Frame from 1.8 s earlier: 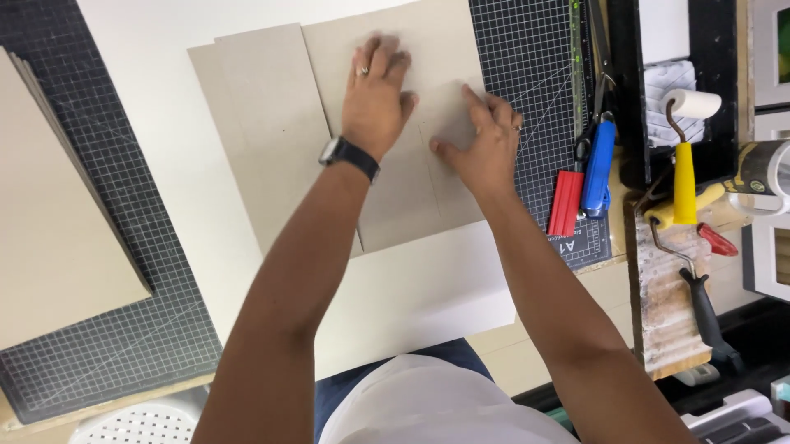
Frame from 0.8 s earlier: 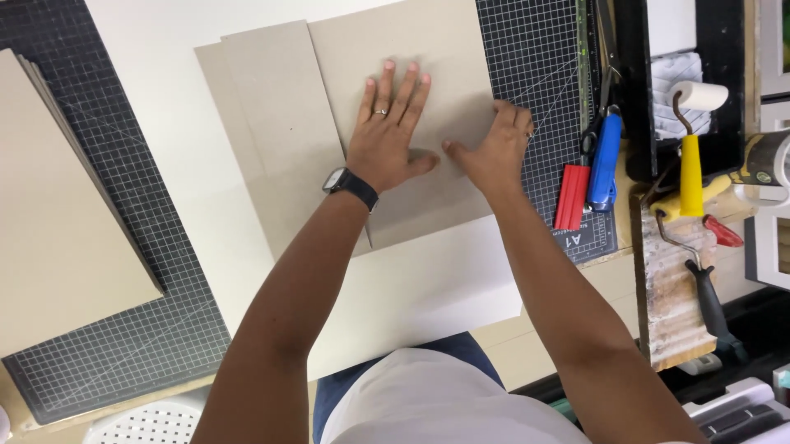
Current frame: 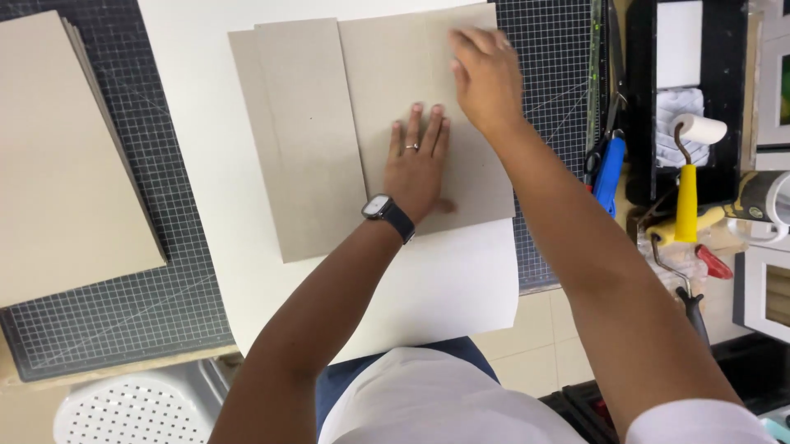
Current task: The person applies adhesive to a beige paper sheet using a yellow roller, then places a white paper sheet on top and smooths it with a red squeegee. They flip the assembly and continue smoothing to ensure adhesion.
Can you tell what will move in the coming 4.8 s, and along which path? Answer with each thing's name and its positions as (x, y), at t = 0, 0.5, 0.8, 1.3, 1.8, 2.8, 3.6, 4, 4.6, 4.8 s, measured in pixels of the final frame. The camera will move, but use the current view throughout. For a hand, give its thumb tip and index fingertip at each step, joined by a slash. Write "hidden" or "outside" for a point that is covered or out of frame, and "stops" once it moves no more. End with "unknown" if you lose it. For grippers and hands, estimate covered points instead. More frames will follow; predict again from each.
large white paper sheet: (327, 138) (327, 138) (327, 138) (327, 138) (327, 138) (343, 174) (230, 267) (241, 220) (256, 155) (256, 155)
large beige board: (352, 133) (352, 133) (352, 133) (352, 133) (352, 133) (342, 146) (280, 246) (291, 220) (305, 185) (305, 185)
narrow beige board strip: (476, 117) (472, 115) (472, 119) (472, 119) (472, 119) (464, 134) (323, 358) (286, 327) (231, 280) (231, 280)
narrow beige board strip: (317, 136) (317, 136) (317, 136) (322, 131) (388, 148) (368, 44) (447, 261) (477, 185) (400, 80) (399, 79)
left hand: (453, 213)/(447, 121) (452, 227)/(448, 131) (450, 227)/(444, 134) (367, 147)/(278, 103) (416, 212)/(317, 144) (343, 384)/(334, 369) outside unknown
right hand: (457, 63)/(450, 35) (430, 49)/(424, 15) (433, 51)/(424, 12) (415, 84)/(419, 44) (393, 164)/(371, 131) (332, 46)/(330, 4) (441, 266)/(428, 213) (453, 209)/(469, 137) (369, 119)/(372, 46) (369, 117)/(370, 44)

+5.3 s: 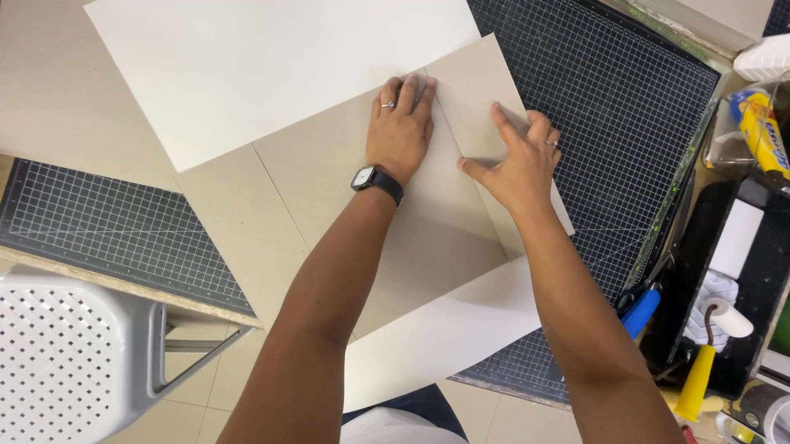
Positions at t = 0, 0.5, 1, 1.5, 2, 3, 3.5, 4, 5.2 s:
left hand: (425, 113)/(430, 80) (425, 114)/(430, 81) (454, 125)/(433, 81) (463, 137)/(432, 81) (477, 171)/(453, 114) (483, 191)/(448, 123) (484, 187)/(456, 112) (485, 173)/(450, 99) (506, 251)/(474, 160)
right hand: (459, 167)/(492, 109) (460, 167)/(492, 110) (462, 167)/(493, 108) (468, 174)/(496, 111) (473, 176)/(497, 114) (476, 165)/(525, 125) (473, 168)/(522, 126) (473, 171)/(521, 128) (478, 166)/(524, 123)

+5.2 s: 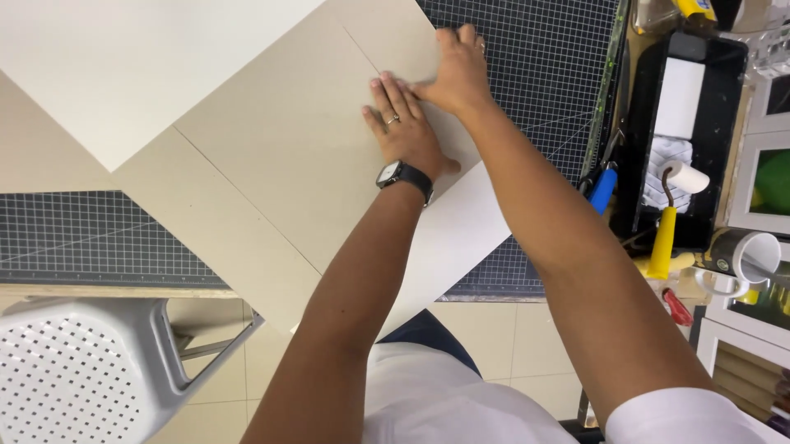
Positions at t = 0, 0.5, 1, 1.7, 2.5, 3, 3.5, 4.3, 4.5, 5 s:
large white paper sheet: (265, 99) (265, 99) (265, 99) (265, 99) (265, 99) (265, 99) (265, 99) (265, 99) (265, 99) (289, 149)
large beige board: (315, 148) (315, 148) (315, 148) (315, 148) (315, 148) (315, 148) (315, 148) (315, 148) (315, 148) (324, 171)
narrow beige board strip: (422, 72) (424, 73) (424, 73) (424, 73) (424, 73) (425, 74) (422, 72) (422, 72) (422, 72) (412, 105)
left hand: (457, 167)/(399, 84) (435, 129)/(400, 83) (401, 90)/(346, 15) (446, 158)/(393, 72) (405, 134)/(393, 88) (414, 107)/(364, 55) (412, 108)/(375, 50) (237, 190)/(177, 178) (223, 321)/(228, 316) (254, 302)/(260, 300)
right hand: (409, 90)/(440, 34) (483, 185)/(457, 172) (481, 186)/(460, 174) (499, 181)/(481, 165) (441, 137)/(430, 125) (414, 92)/(449, 51) (421, 106)/(444, 63) (422, 174)/(423, 169) (329, 220)/(318, 195) (285, 246)/(280, 200)

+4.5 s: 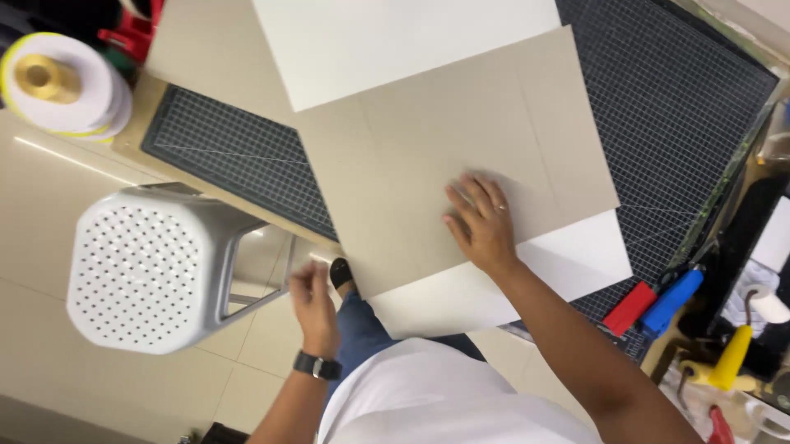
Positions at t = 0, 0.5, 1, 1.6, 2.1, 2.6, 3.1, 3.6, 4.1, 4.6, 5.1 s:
large white paper sheet: (426, 111) (433, 143) (590, 237) (500, 157) (504, 146) stops
narrow beige board strip: (360, 201) (357, 202) hidden hidden hidden (639, 215) stops
narrow beige board strip: (563, 127) (552, 147) (470, 125) (372, 97) (383, 93) stops
red squeegee: (630, 308) (630, 308) (630, 308) (630, 308) (628, 299) (538, 249) (649, 91) (582, 161) (522, 266) (554, 242) (559, 288)
left hand: (323, 262)/(323, 261) (356, 256)/(364, 257) (546, 304)/(578, 222) (493, 216)/(501, 167) (484, 215)/(492, 172) (506, 320)/(534, 288) (524, 321)/(540, 289) (521, 321)/(535, 298) (527, 228)/(537, 196) (546, 209)/(557, 177) (546, 209)/(558, 178)
right hand: (449, 213)/(451, 189) (409, 219)/(426, 180) (514, 164)/(513, 129) (560, 313)/(563, 308) (616, 302)/(646, 313) (556, 257)/(559, 245) (659, 105)/(671, 88) (604, 176)/(600, 148) (538, 281)/(533, 261) (576, 261)/(567, 239) (587, 323)/(576, 289)

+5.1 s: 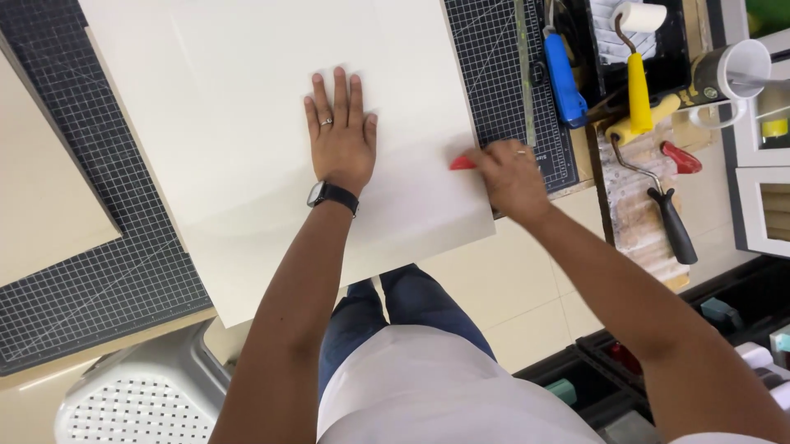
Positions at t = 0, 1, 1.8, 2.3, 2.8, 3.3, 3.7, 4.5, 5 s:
red squeegee: (462, 162) outside outside (145, 47) (108, 5) (191, 223) (193, 235) (241, 212) (174, 29)
left hand: (372, 114)/(356, 76) (379, 106)/(363, 66) (294, 239)/(261, 210) (289, 254)/(252, 225) (281, 259)/(245, 231) (295, 263)/(276, 237) (275, 281)/(252, 252) (270, 259)/(237, 234) (253, 250)/(213, 225)
right hand: (501, 174)/(468, 155) outside outside (186, 50)/(143, 25) (132, 3)/outside (230, 223)/(181, 207) (224, 233)/(183, 220) (266, 211)/(239, 188) (237, 41)/(167, 9)

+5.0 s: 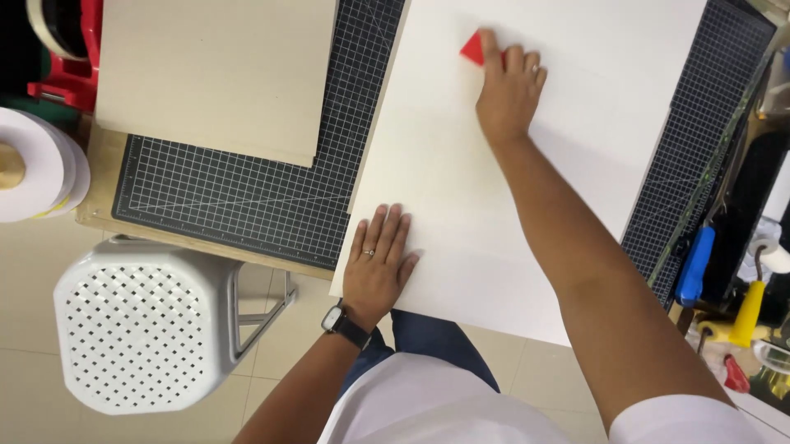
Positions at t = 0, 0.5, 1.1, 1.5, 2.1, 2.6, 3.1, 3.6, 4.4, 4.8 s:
red squeegee: (475, 48) (471, 61) (421, 226) (419, 220) (478, 18) (422, 14) (561, 32) outside (617, 63) (563, 100)
left hand: (419, 255)/(407, 216) (395, 241)/(403, 209) (386, 240)/(404, 211) (390, 243)/(403, 216) (394, 252)/(400, 221) (397, 252)/(402, 221) (480, 133)/(471, 90) (485, 109)/(475, 62) (486, 109)/(474, 62) (489, 121)/(482, 78)
right hand: (505, 84)/(487, 34) (488, 82)/(487, 46) (442, 239)/(426, 216) (437, 234)/(426, 209) (498, 44)/(492, 2) (462, 43)/(436, 5) (568, 42)/(567, 9) (488, 15)/outside (611, 92)/(638, 48) (577, 126)/(589, 111)

